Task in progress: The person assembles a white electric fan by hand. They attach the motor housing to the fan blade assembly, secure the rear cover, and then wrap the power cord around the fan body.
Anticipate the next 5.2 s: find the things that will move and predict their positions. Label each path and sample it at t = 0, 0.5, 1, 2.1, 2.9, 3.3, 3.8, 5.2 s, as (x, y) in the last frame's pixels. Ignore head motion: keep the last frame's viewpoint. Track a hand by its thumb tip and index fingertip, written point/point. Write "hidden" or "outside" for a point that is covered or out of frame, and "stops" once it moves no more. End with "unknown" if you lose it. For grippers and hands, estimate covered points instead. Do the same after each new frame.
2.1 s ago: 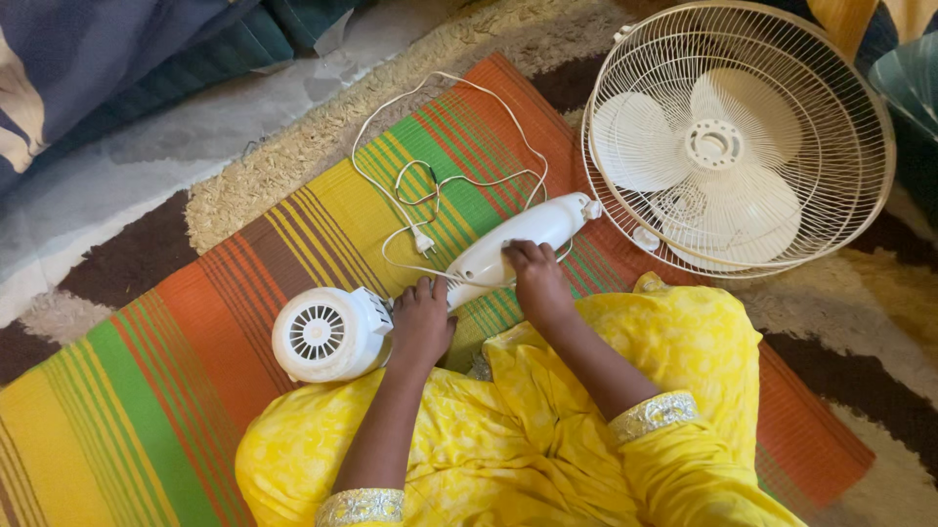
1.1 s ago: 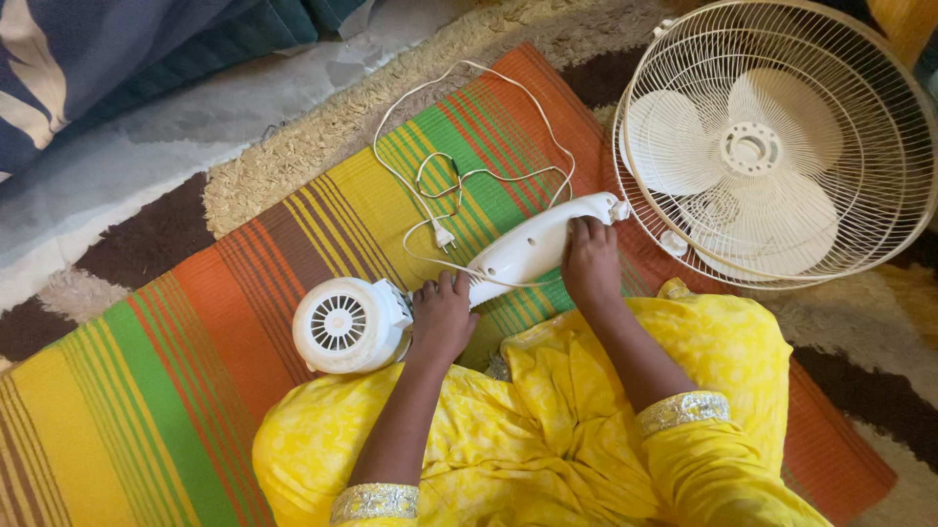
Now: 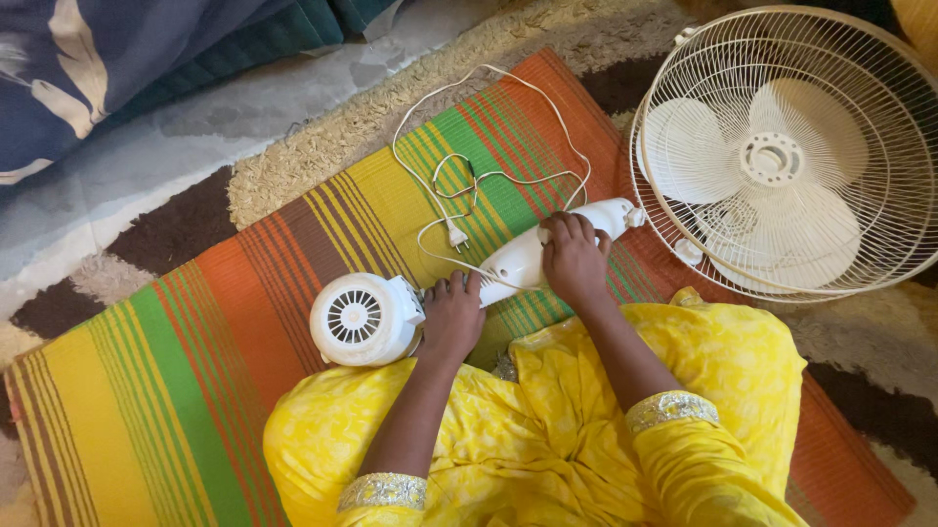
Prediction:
small dirty cleaning cloth: (544, 234) (588, 213) (559, 237) (562, 247) (611, 232) (625, 234) (614, 245) (506, 281)
left hand: (479, 310)/(473, 273) (480, 310)/(472, 273) (476, 306)/(470, 270) (477, 300)/(464, 266) (468, 302)/(455, 268) (467, 304)/(453, 269) (455, 303)/(450, 267) (485, 316)/(462, 275)
right hand: (551, 242)/(546, 224) (594, 219)/(596, 203) (563, 249)/(559, 228) (567, 256)/(558, 238) (604, 237)/(614, 220) (618, 232)/(629, 223) (602, 241)/(612, 234) (516, 295)/(503, 285)

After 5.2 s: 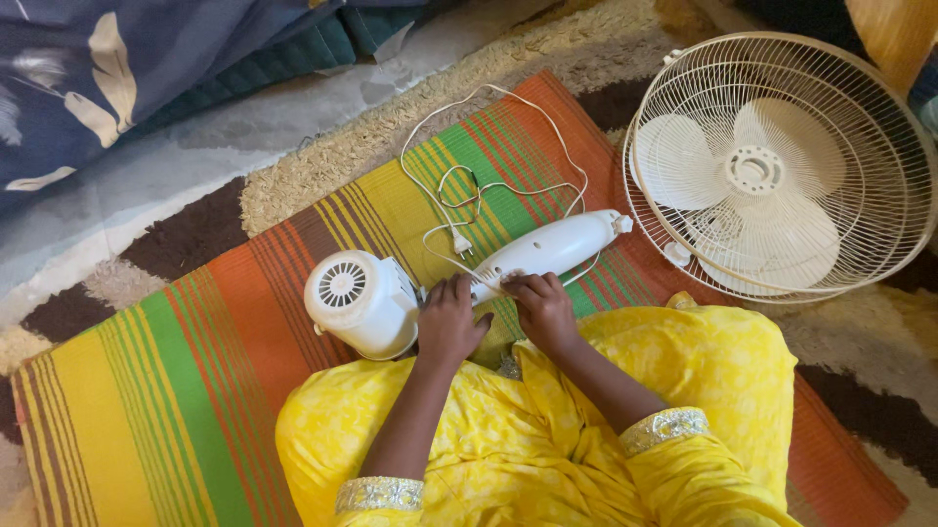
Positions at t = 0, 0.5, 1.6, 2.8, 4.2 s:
white fan body with motor housing: (498, 268) (513, 262) (480, 299) (498, 282) (493, 282)
small dirty cleaning cloth: (509, 283) hidden (477, 265) hidden (404, 321)
left hand: (487, 317)/(466, 276) (492, 326)/(485, 289) (341, 259)/(359, 248) (309, 280)/(360, 241) (319, 281)/(356, 244)
right hand: (518, 296)/(506, 286) (505, 294)/(489, 278) (475, 267)/(473, 251) (383, 332)/(358, 319) (425, 333)/(403, 316)

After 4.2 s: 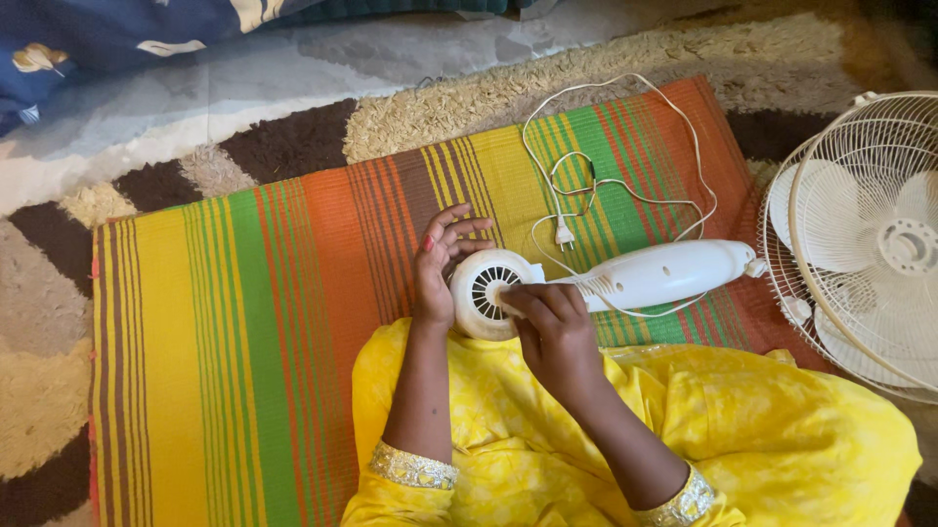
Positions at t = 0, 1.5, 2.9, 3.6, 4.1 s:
small dirty cleaning cloth: (506, 300) (499, 255) (486, 333) (439, 308) (460, 264)
left hand: (430, 237)/(466, 208) (417, 234)/(470, 203) (419, 231)/(492, 221) (396, 241)/(485, 213) (399, 235)/(475, 209)
right hand: (522, 318)/(508, 296) (501, 260)/(493, 246) (505, 354)/(483, 340) (453, 318)/(437, 301) (467, 273)/(457, 254)

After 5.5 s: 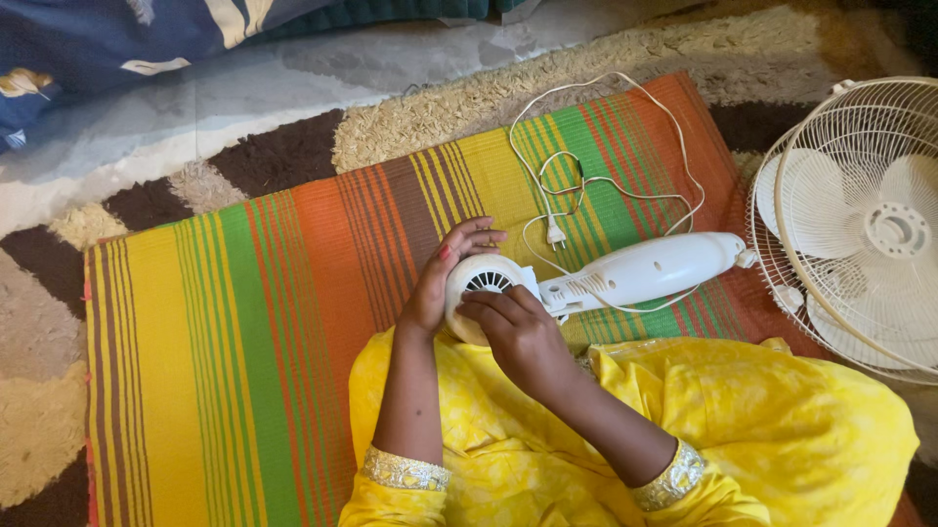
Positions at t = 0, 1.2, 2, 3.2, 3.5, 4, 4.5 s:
white fan body with motor housing: (596, 284) (587, 272) (595, 283) (564, 238) (543, 209) (566, 227) (566, 227)
small dirty cleaning cloth: hidden (564, 283) hidden (686, 282) (667, 265) (613, 301) (670, 265)
white power cord with plug: (582, 183) (582, 183) (582, 183) (582, 183) (621, 264) (589, 289) (642, 327)
left hand: (448, 246)/(488, 222) (417, 231)/(431, 221) (553, 312)/(552, 285) (490, 256)/(494, 236) (475, 247)/(468, 212) (565, 278)/(566, 240) (630, 354)/(619, 352)
right hand: (489, 326)/(466, 308) (570, 290)/(565, 268) (552, 311)/(550, 296) (685, 286)/(683, 269) (663, 279)/(667, 259) (614, 304)/(611, 282) (679, 261)/(671, 247)

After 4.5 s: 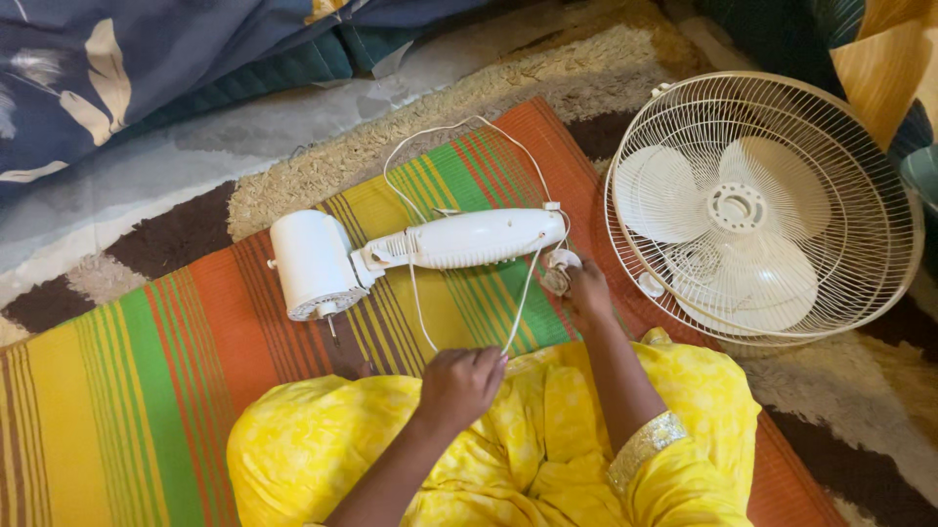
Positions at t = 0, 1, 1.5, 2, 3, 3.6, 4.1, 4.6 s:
small dirty cleaning cloth: (558, 271) (551, 268) (548, 262) (548, 263) (546, 286) (542, 317) (530, 347) (528, 335)
white power cord with plug: (513, 334) (508, 399) (519, 386) (522, 380) (526, 370) (520, 370) (533, 300) (513, 348)
left hand: (503, 361)/(494, 362) (519, 356)/(518, 349) (489, 310)/(486, 273) (502, 285)/(519, 250) (513, 258)/(522, 245) (509, 260)/(521, 244) (524, 307)/(524, 275) (522, 377)/(512, 378)
right hand: (565, 266)/(557, 254) (555, 257)/(547, 265) (553, 254)/(543, 257) (553, 253)/(545, 257) (550, 273)/(539, 271) (547, 304)/(539, 309) (534, 331)/(522, 325) (533, 324)/(523, 321)

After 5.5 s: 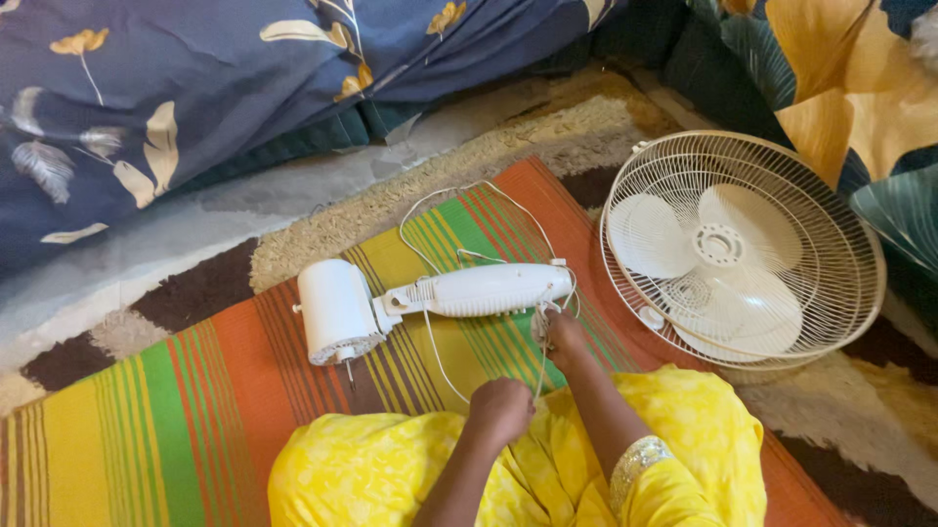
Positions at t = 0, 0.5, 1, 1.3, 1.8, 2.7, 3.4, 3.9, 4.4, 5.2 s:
small dirty cleaning cloth: (542, 325) (541, 309) (540, 320) (543, 330) (545, 352) (539, 320) (534, 323) (532, 324) (524, 332) (504, 361)
white power cord with plug: (536, 392) (545, 392) (540, 392) (536, 386) (521, 377) (520, 403) (527, 394) (514, 408) (506, 400) (490, 398)
left hand: (529, 409)/(520, 409) (525, 415)/(525, 415) (523, 402)/(521, 403) (518, 394)/(519, 395) (501, 380)/(503, 379) (500, 420)/(495, 422) (517, 396)/(511, 391) (502, 370)/(497, 322) (502, 370)/(497, 329) (498, 365)/(502, 336)
right hand: (543, 304)/(533, 305) (548, 286)/(542, 291) (547, 299)/(539, 299) (547, 308)/(539, 314) (549, 332)/(542, 333) (548, 302)/(539, 302) (544, 305)/(536, 307) (542, 308)/(534, 307) (535, 316)/(527, 311) (515, 341)/(505, 335)

